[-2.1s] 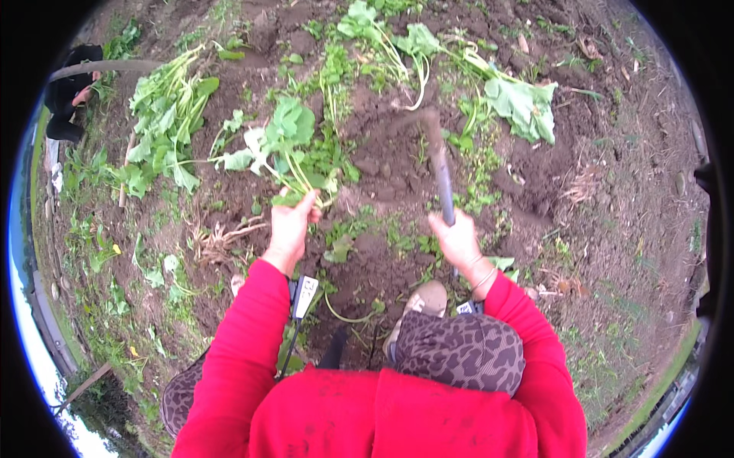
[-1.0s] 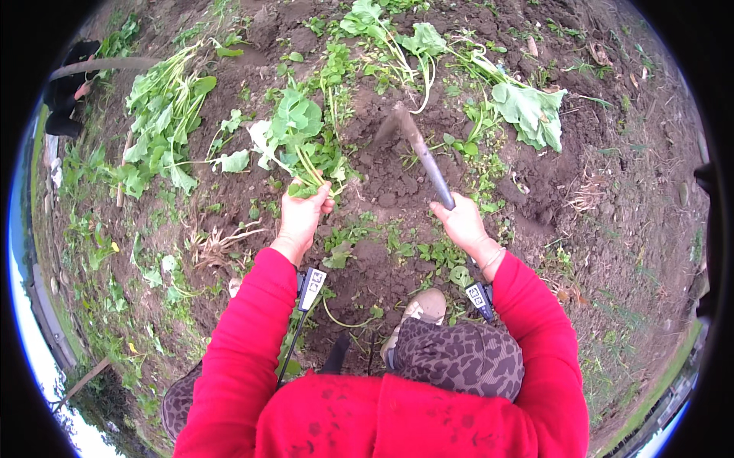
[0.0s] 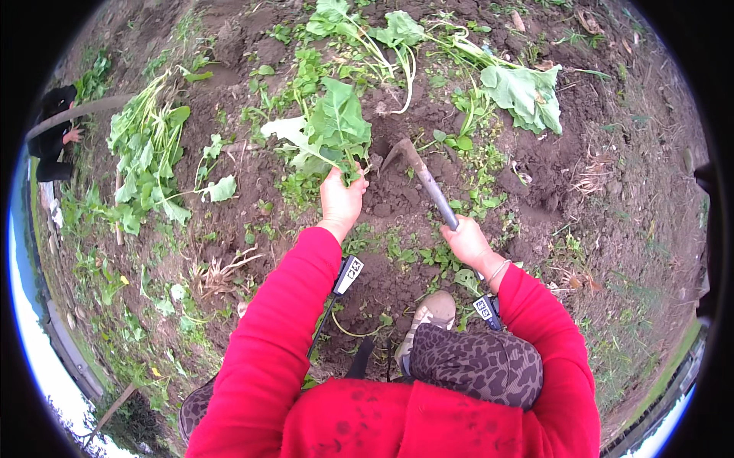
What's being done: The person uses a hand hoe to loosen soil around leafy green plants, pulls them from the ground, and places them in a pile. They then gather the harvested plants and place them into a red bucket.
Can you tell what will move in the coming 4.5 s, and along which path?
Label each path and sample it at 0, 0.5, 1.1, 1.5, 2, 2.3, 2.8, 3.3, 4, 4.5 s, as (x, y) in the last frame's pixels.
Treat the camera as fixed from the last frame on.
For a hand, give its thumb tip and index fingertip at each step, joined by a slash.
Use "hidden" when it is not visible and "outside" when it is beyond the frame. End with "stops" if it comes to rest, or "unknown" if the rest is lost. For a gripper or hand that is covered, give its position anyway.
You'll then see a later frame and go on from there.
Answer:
short hand hoe: (425, 177) (456, 178) (449, 168) (402, 139) (407, 159) (406, 167) (430, 186) (422, 181) (486, 157) (491, 161)
leafy seedling with one pale leaf: (329, 132) (364, 143) (355, 154) (331, 176) (325, 183) (330, 181) (344, 162) (353, 158) (354, 164) (354, 164)
left hand: (362, 172)/(359, 166) (366, 185)/(359, 177) (369, 190)/(361, 182) (348, 199)/(347, 182) (337, 196)/(342, 188) (341, 193)/(345, 184) (363, 197)/(349, 176) (364, 201)/(349, 171) (61, 283)/(59, 262) (209, 115)/(217, 104)
right hand: (443, 229)/(449, 231) (464, 236)/(471, 238) (448, 227)/(456, 233) (407, 194)/(415, 199) (413, 209)/(419, 214) (409, 216)/(416, 222) (458, 243)/(465, 237) (470, 222)/(471, 218) (534, 193)/(534, 188) (537, 198)/(535, 190)

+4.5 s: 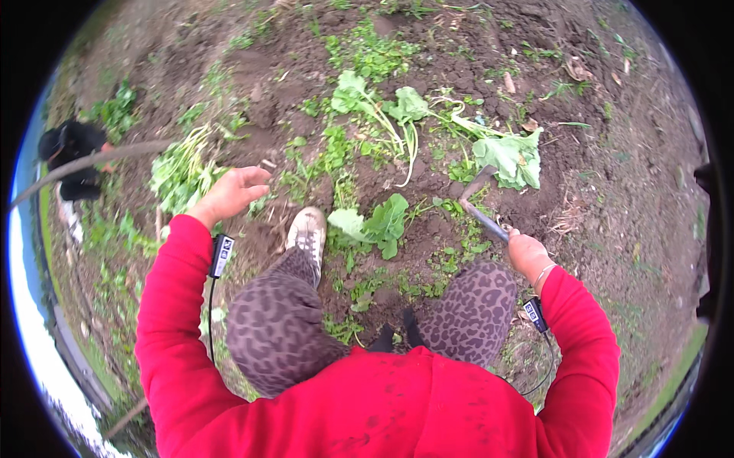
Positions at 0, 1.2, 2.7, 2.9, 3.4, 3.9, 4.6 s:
short hand hoe: (479, 215) (573, 268) (504, 252) (506, 254) (600, 279) (529, 241) (517, 254)
large broad-leaved seedling: (505, 155) (503, 148) (510, 115) (504, 118) (506, 116) (492, 175) (513, 174)
left hand: (265, 190)/(267, 178) (453, 127)/(455, 119) (500, 122)/(504, 126) (498, 142)/(498, 147) (503, 171)/(504, 168) (506, 166)/(514, 156) (521, 210)/(523, 207)
right hand: (514, 244)/(514, 237) (538, 292)/(537, 303) (507, 305)/(512, 301) (504, 308)/(509, 306) (548, 270)/(544, 277) (512, 281)/(509, 289) (491, 287)/(488, 294)

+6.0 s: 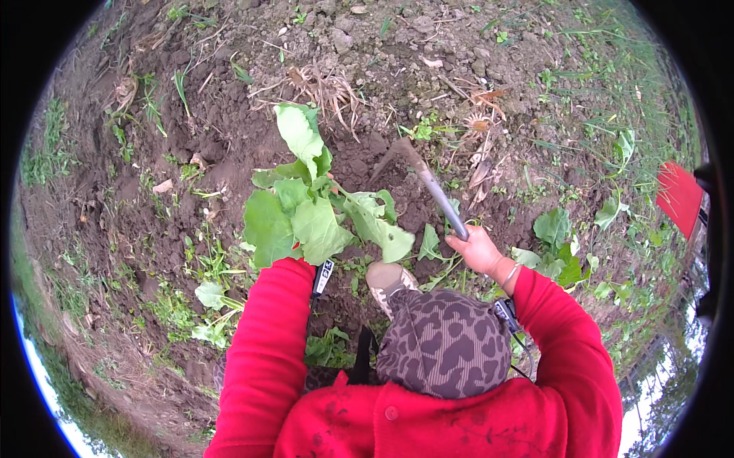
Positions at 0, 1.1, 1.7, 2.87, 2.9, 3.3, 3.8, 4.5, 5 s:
short hand hoe: (430, 183) (359, 135) (374, 125) (406, 208) (409, 211) (358, 250) (351, 253) (321, 255) (207, 273)
large broad-leaved seedling: (310, 204) (296, 209) (306, 205) (332, 197) stops
slender seedling with pale stalks: (213, 330) (213, 330) (213, 330) (213, 330) (213, 330) (213, 330) (213, 330) (218, 314) (171, 344)
slender seedling with long curved root: (216, 298) (216, 298) (216, 298) (216, 298) (216, 298) (216, 298) (216, 298) (202, 305) (164, 349)
left hand: (320, 182)/(334, 175) (323, 200)/(314, 182) (324, 204)/(311, 188) (230, 238)/(238, 221) (221, 250)/(225, 232) (241, 320)/(246, 320) (248, 299)/(251, 299) (234, 288)/(243, 299) (182, 332)/(185, 332)
right hand: (447, 240)/(458, 245) (380, 201)/(390, 205) (409, 200)/(417, 189) (451, 250)/(455, 239) (456, 252)/(459, 241) (435, 268)/(434, 259) (417, 269)/(416, 259) (379, 271)/(380, 259) (263, 288)/(267, 271)

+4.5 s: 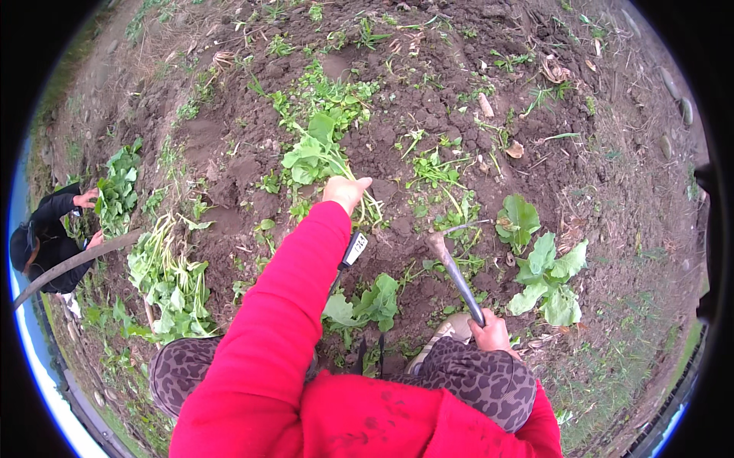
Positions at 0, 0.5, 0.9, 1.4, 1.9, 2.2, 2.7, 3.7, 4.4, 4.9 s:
short hand hoe: (452, 269) (448, 171) (496, 79) (451, 140) (443, 149) (440, 131) (432, 195) (422, 128) (405, 170) (407, 205)
slender seedling with pale stalks: (310, 160) (288, 100) (206, 62) (246, 118) (252, 149) (256, 122) (271, 116) (291, 126) (315, 94) (394, 152)
slender seedling with long curved root: (327, 140) (302, 95) (226, 52) (254, 95) stops
left hand: (363, 180)/(353, 192) (330, 124)/(328, 127) (243, 93)/(239, 101) (285, 157)/(294, 147) (309, 168)/(311, 170) (311, 166)/(313, 170) (312, 173)/(313, 175) (323, 166)/(319, 166) (337, 142)/(329, 141) (364, 162)/(356, 156)
right hand: (471, 322)/(477, 317) (473, 244)/(482, 242) (497, 133)/(510, 139) (419, 164)/(422, 180) (415, 206)/(421, 219) (423, 196)/(440, 197) (426, 267)/(436, 264) (408, 199)/(420, 210) (405, 229)/(413, 239) (393, 250)/(402, 259)

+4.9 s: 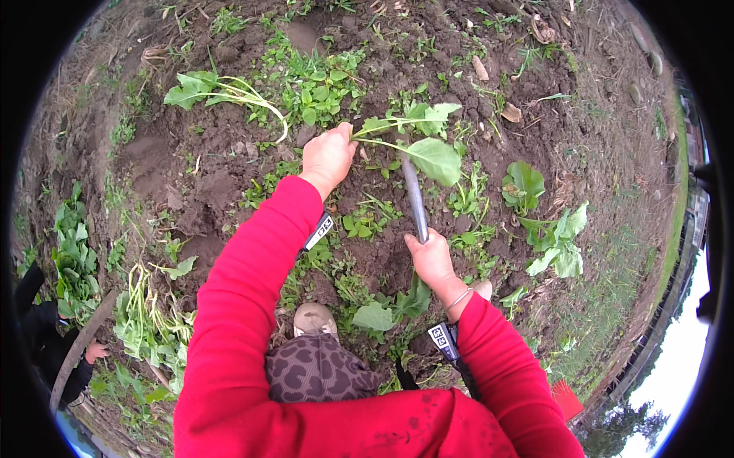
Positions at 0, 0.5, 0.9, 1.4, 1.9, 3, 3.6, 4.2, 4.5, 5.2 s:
short hand hoe: (412, 185) (432, 183) (444, 144) (435, 143) (424, 153) (495, 207) (342, 147) (233, 215) (202, 194) (241, 219)
slender seedling with pale stalks: (407, 137) (376, 101) (369, 108) (365, 96) stops
slender seedling with long curved root: (218, 92) (218, 92) (218, 92) (218, 92) (218, 92) (224, 79) (140, 188) (139, 326) (134, 327) (122, 291)
left hand: (356, 145)/(344, 138) (354, 147)/(343, 140) (355, 164)/(341, 143) (350, 166)/(340, 127) (353, 166)/(340, 125) (304, 88)/(301, 100) (193, 186)/(198, 178) (193, 321)/(194, 315) (185, 318)/(186, 311) (175, 308)/(170, 308)
right hand: (407, 236)/(417, 242) (423, 253)/(436, 260) (419, 205)/(429, 216) (419, 197)/(429, 205) (454, 215)/(464, 209) (567, 275)/(578, 268) (454, 268)/(471, 251) (315, 231)/(316, 215) (274, 228)/(275, 214) (314, 253)/(317, 240)

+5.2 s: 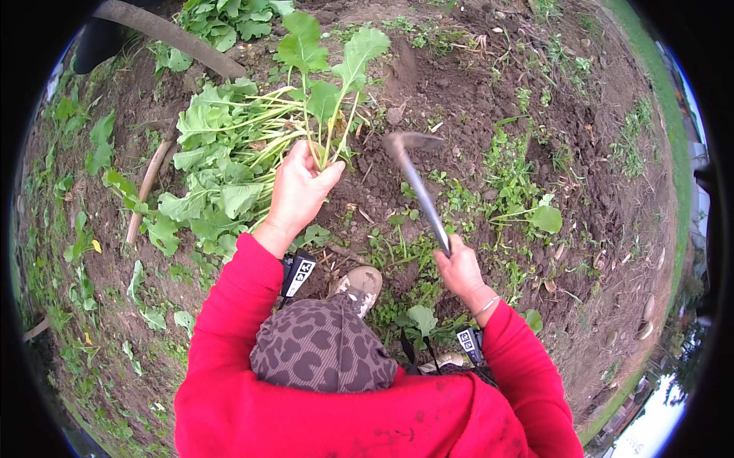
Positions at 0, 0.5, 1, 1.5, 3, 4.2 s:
short hand hoe: (415, 183) (407, 170) (412, 176) (416, 192) (406, 180) (440, 189)
slender seedling with long curved root: (327, 92) (308, 86) (352, 75) (408, 120) (389, 111) (389, 111)
left hand: (340, 165)/(326, 158) (334, 162)/(326, 157) (357, 139)/(350, 133) (366, 159)/(366, 150) (364, 173)/(365, 143) (267, 171)/(264, 119)
right hand: (437, 253)/(445, 248) (417, 229)/(426, 229) (412, 239)/(420, 240) (406, 252)/(413, 256) (424, 246)/(431, 242) (453, 250)/(461, 246)

